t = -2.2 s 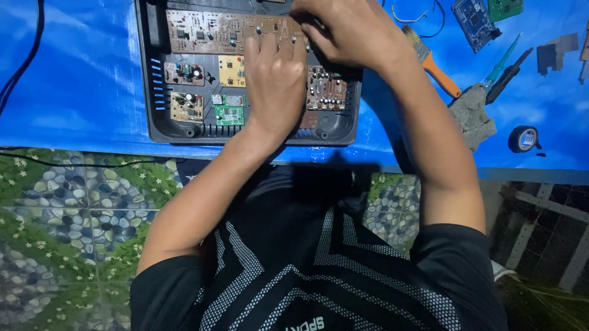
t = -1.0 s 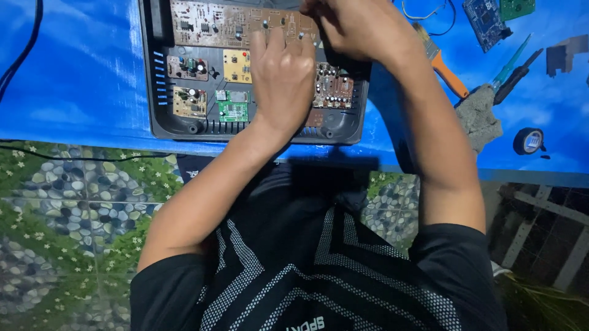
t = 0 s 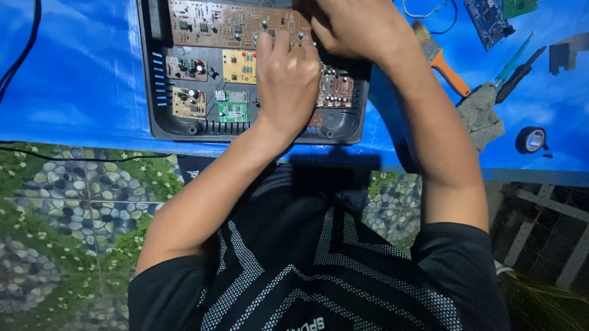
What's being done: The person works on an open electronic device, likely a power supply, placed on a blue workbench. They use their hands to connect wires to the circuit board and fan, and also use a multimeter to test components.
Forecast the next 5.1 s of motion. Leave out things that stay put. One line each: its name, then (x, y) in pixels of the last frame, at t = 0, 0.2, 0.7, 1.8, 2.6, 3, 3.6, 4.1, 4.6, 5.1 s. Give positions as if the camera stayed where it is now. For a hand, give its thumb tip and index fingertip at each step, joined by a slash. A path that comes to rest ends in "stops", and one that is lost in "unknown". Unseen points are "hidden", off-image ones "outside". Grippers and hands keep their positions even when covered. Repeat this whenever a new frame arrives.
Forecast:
short yellow wire: (420, 16) (420, 16) (420, 16) (420, 16) (420, 16) (420, 16) (420, 16) (420, 16) outside (422, 16)
left hand: (307, 50)/(306, 52) (306, 51)/(305, 53) (306, 54)/(306, 61) (305, 53)/(305, 59) (315, 57)/(311, 40) (223, 112)/(222, 109) (166, 132)/(177, 152) (171, 157)/(175, 190) (232, 169)/(223, 196) (310, 145)/(316, 118)
right hand: (316, 14)/(309, 1) (314, 15)/(310, 1) (312, 19)/(306, 5) (310, 21)/(308, 9) (315, 18)/(314, 5) (307, 44)/(304, 26) (307, 75)/(305, 47) (452, 77)/(473, 49) (422, 2)/outside (431, 24)/(431, 18)

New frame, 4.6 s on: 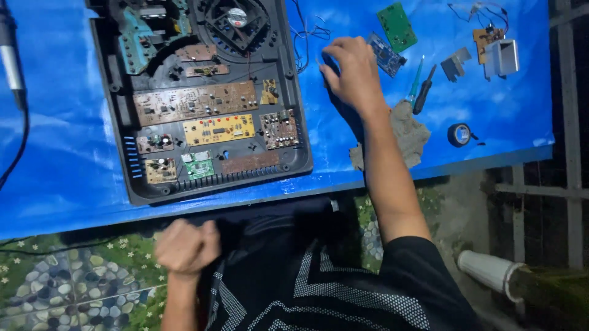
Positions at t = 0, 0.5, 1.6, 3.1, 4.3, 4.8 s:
short yellow wire: (321, 61) (325, 77) (307, 173) (290, 184) (290, 175) (272, 194)
left hand: (206, 221)/(202, 249) (258, 181)/(258, 160) (294, 193)/(293, 173) (268, 198)/(272, 192) (286, 207)/(281, 179) (255, 187)/(264, 196)
right hand: (326, 68)/(326, 54) (325, 81)/(322, 78) (308, 176)/(305, 177) (297, 190)/(294, 184) (296, 178)/(296, 170) (269, 208)/(271, 204)

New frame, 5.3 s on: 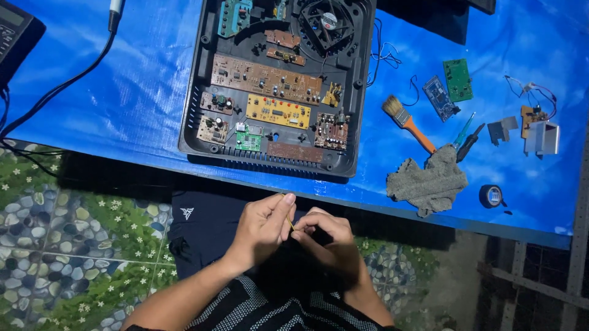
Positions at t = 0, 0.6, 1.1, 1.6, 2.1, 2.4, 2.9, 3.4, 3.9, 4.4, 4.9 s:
short yellow wire: (291, 223) hidden hidden (331, 159) (379, 128) (354, 133) (319, 155) (322, 163) (293, 147) (297, 152) (349, 146)
left hand: (289, 199)/(289, 226) (311, 217)/(300, 235) (317, 193)/(295, 219) (311, 176)/(298, 206) (294, 160)/(293, 199) (287, 157)/(303, 160) (295, 143)/(313, 143) (310, 167)/(319, 160) (296, 155)/(304, 145) (300, 158)/(307, 149) (294, 166)/(310, 156)
right hand: (292, 238)/(294, 233) (313, 214)/(308, 208) (318, 188)/(316, 189) (363, 140)/(356, 147) (397, 123)/(389, 124) (382, 127)/(374, 129) (349, 146)/(343, 148) (343, 149)/(341, 151) (302, 168)/(315, 146) (297, 165)/(297, 162) (371, 140)/(366, 138)

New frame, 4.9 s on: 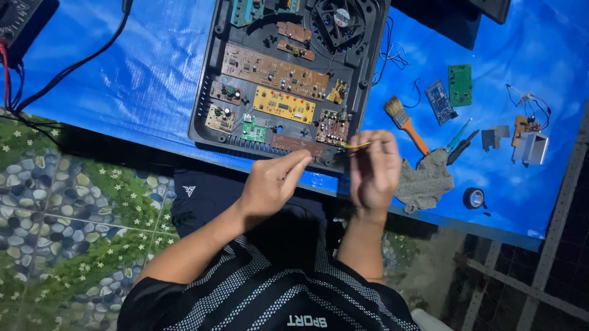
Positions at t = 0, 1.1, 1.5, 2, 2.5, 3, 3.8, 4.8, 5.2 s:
short yellow wire: (355, 145) (314, 39) (305, 39) (302, 40) (302, 41) (302, 40) (302, 37) hidden hidden
left hand: (303, 159)/(319, 151) (269, 82)/(265, 53) (274, 60)/(274, 40) (275, 59)/(281, 38) (273, 61)/(280, 42) (278, 61)/(285, 34) (278, 61)/(289, 30) stops
right hand: (377, 142)/(372, 139) (327, 43)/(326, 43) (318, 40)/(323, 39) (314, 42)/(320, 38) (315, 42)/(322, 38) (315, 39)/(321, 35) (313, 42)/(318, 38) (309, 41)/(310, 33) (307, 42)/(309, 36)

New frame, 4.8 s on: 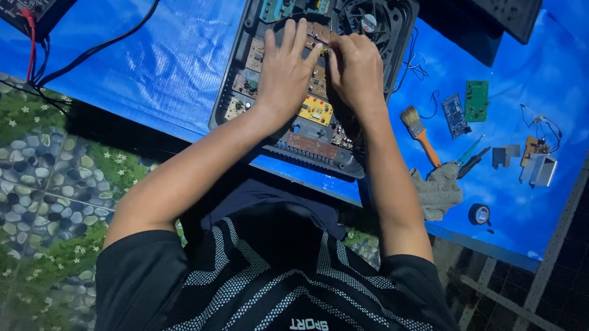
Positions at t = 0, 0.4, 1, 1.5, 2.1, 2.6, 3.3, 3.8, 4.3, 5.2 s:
right hand: (334, 51)/(336, 44) (332, 52)/(335, 46) (331, 53)/(332, 45) (331, 55)/(332, 47) (344, 70)/(344, 62) (338, 70)/(336, 70) (334, 65)/(335, 46) (336, 63)/(336, 43) (334, 64)/(337, 43) (329, 66)/(332, 46)

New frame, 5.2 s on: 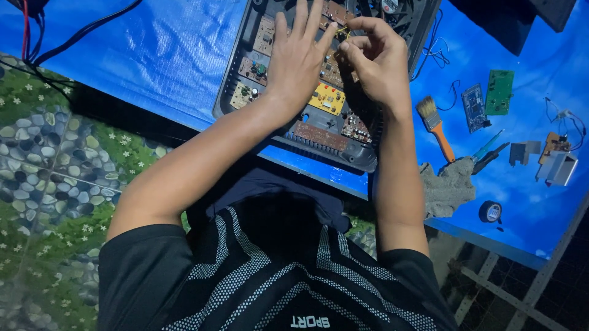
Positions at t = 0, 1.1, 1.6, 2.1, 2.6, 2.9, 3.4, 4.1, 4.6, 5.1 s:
right hand: (345, 47)/(350, 24) (345, 51)/(353, 21) (346, 50)/(355, 21) (343, 52)/(354, 18) (361, 41)/(379, 6) (355, 40)/(376, 5) (351, 47)/(369, 13) (349, 50)/(356, 26) (354, 42)/(355, 35) (360, 52)/(365, 38)

